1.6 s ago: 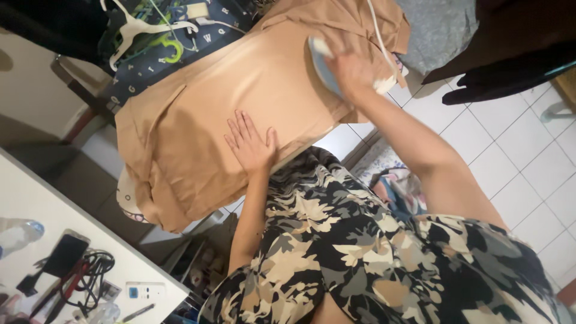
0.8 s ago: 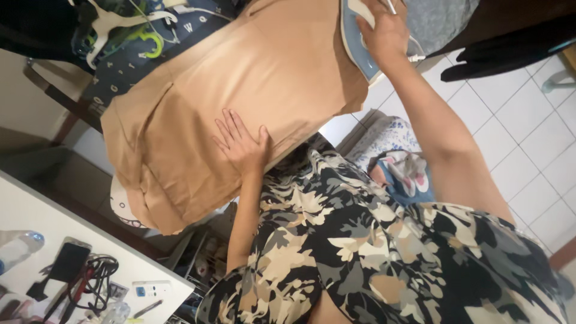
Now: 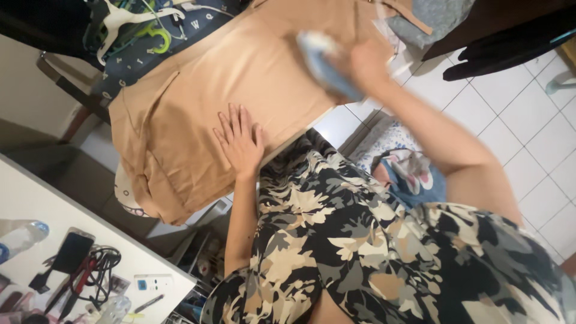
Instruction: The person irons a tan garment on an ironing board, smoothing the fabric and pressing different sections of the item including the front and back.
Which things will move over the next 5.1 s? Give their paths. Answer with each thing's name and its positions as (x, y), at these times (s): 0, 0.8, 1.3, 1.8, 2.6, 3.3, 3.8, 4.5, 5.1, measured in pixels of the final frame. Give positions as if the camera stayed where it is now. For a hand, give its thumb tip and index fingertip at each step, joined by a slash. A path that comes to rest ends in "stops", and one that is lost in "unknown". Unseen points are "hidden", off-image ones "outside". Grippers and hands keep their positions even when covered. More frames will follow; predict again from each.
blue and white iron: (328, 65) (347, 43) (290, 89) (290, 108) (227, 157) (271, 129) (338, 90) (205, 146) (221, 145)
tan garment: (248, 95) (248, 95) (248, 95) (248, 95) (256, 99) (263, 88) (255, 93) (255, 90) (253, 96)
left hand: (259, 128)/(241, 108) (245, 120)/(223, 100) (212, 130)/(196, 112) (201, 140)/(180, 128) (185, 164)/(188, 173) (188, 166)/(188, 174) (182, 176)/(185, 183) (176, 173)/(181, 176) (190, 174)/(177, 182)
right hand: (329, 60)/(342, 54) (343, 33)/(345, 11) (285, 86)/(274, 76) (296, 117)/(280, 107) (223, 166)/(206, 161) (270, 141)/(256, 132) (343, 97)/(328, 85) (201, 152)/(184, 142) (214, 146)/(202, 131)

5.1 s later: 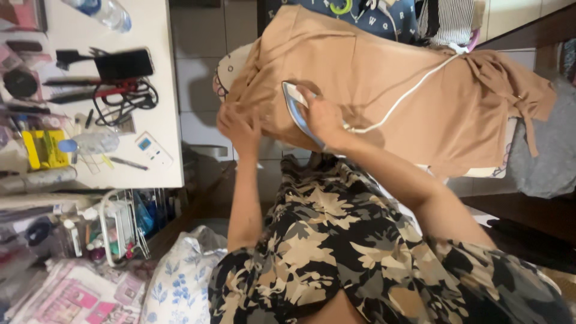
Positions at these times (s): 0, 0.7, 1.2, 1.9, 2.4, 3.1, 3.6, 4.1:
blue and white iron: (302, 112) (298, 71) (298, 90) (318, 97) (325, 113) (357, 101) (345, 96) (342, 87)
left hand: (253, 111)/(238, 108) (277, 136)/(261, 110) (276, 136)/(260, 108) (275, 98)/(262, 78) (273, 96)/(259, 76) (272, 96)/(256, 76) stops
right hand: (297, 107)/(299, 88) (301, 52)/(303, 34) (300, 81)/(295, 61) (320, 94)/(317, 80) (328, 108)/(329, 90) (361, 91)/(365, 77) (337, 92)/(332, 79) (341, 75)/(339, 62)

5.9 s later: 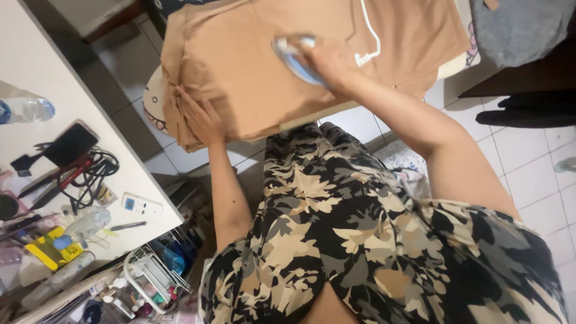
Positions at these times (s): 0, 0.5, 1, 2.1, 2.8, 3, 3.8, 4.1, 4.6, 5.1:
blue and white iron: (302, 59) (313, 95) (441, 29) outside outside outside outside stops
tan garment: (311, 59) (311, 59) (311, 59) (301, 47) (328, 10) (328, 18) (307, 32) (300, 32) (302, 8) (249, 108)
left hand: (204, 98)/(176, 87) (203, 91)/(175, 82) (204, 94)/(175, 84) (177, 23)/(166, 29) (206, 16)/(210, 6) (285, 50)/(284, 31) (331, 74)/(336, 68) outside/(233, 5) (210, 8)/(213, 0) (211, 146)/(211, 135)
right hand: (302, 53)/(293, 35) (304, 94)/(293, 80) (439, 18)/outside outside outside outside (339, 61)/(363, 24) (346, 73)/(362, 36) (344, 64)/(351, 35) (294, 142)/(278, 146)

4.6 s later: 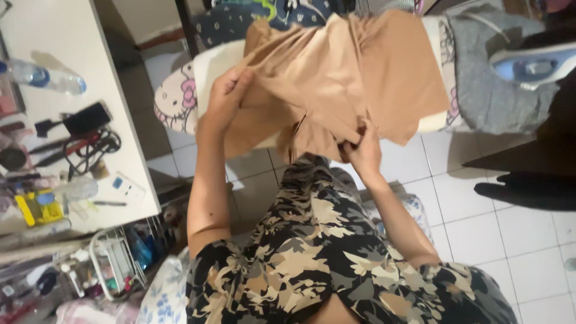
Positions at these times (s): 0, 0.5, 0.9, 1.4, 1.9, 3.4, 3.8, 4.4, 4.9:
tan garment: (324, 90) (259, 158) (178, 258) (236, 263) (299, 95) (307, 142) (318, 137) (301, 148) (305, 140)
left hand: (250, 78)/(254, 71) (216, 188)/(218, 177) (213, 172)/(211, 161) (208, 115)/(199, 106) (190, 49)/(176, 38) (196, 166)/(176, 159) (221, 194)/(211, 194) (148, 207)/(148, 214) (160, 166)/(154, 172)
right hand: (349, 141)/(360, 121) (290, 198)/(274, 197) (310, 187)/(299, 178) (335, 173)/(337, 167) outside (291, 47)/(287, 60) (237, 173)/(233, 148) (237, 147)/(233, 143) (230, 192)/(221, 166)

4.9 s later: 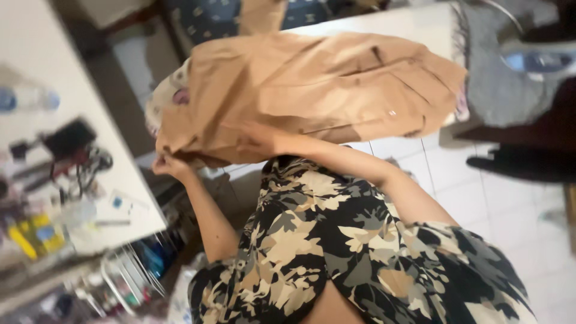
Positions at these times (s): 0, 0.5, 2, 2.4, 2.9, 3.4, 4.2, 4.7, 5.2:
tan garment: (306, 92) (286, 103) (293, 93) (305, 86) (300, 81) (308, 91) (291, 99) (287, 108) (281, 112)
left hand: (163, 145)/(158, 152) (174, 146)/(170, 141) (246, 42)/(240, 43) (250, 37)/(246, 38) (239, 33)/(235, 32) (309, 96)/(308, 68) (233, 163)/(224, 168) (231, 174)/(235, 173) (223, 183)/(227, 183)
right hand: (242, 151)/(228, 126) (404, 102)/(402, 108) (428, 43)/(424, 44) (461, 1)/outside (425, 6)/outside (400, 92)/(416, 80) (389, 142)/(401, 134) (399, 140)/(400, 135) (411, 144)/(411, 140)

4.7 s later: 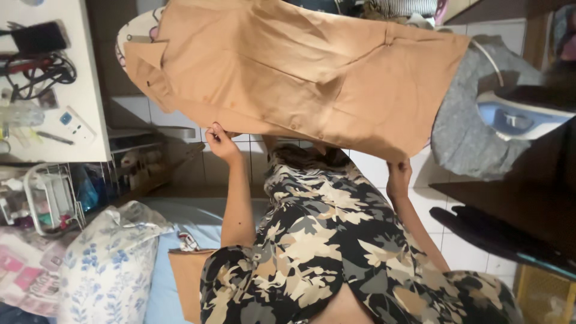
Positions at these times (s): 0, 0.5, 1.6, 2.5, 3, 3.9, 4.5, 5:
blue and white iron: (526, 113) (526, 113) (526, 113) (535, 93) outside (260, 56) (243, 53) (238, 63)
tan garment: (297, 81) (290, 82) (302, 74) (302, 74) (305, 85) (320, 99) stops
left hand: (215, 126)/(220, 128) (203, 131)/(207, 134) (312, 73)/(308, 44) (339, 98)/(335, 73) (200, 44)/(187, 32) (216, 56)/(203, 53) (206, 67)/(198, 64) (220, 91)/(195, 92)
right hand: (390, 157)/(393, 152) (399, 165)/(401, 161) (360, 90)/(384, 68) (532, 104)/(548, 97) outside (248, 56)/(237, 38) (229, 51)/(215, 33) (224, 64)/(209, 52)

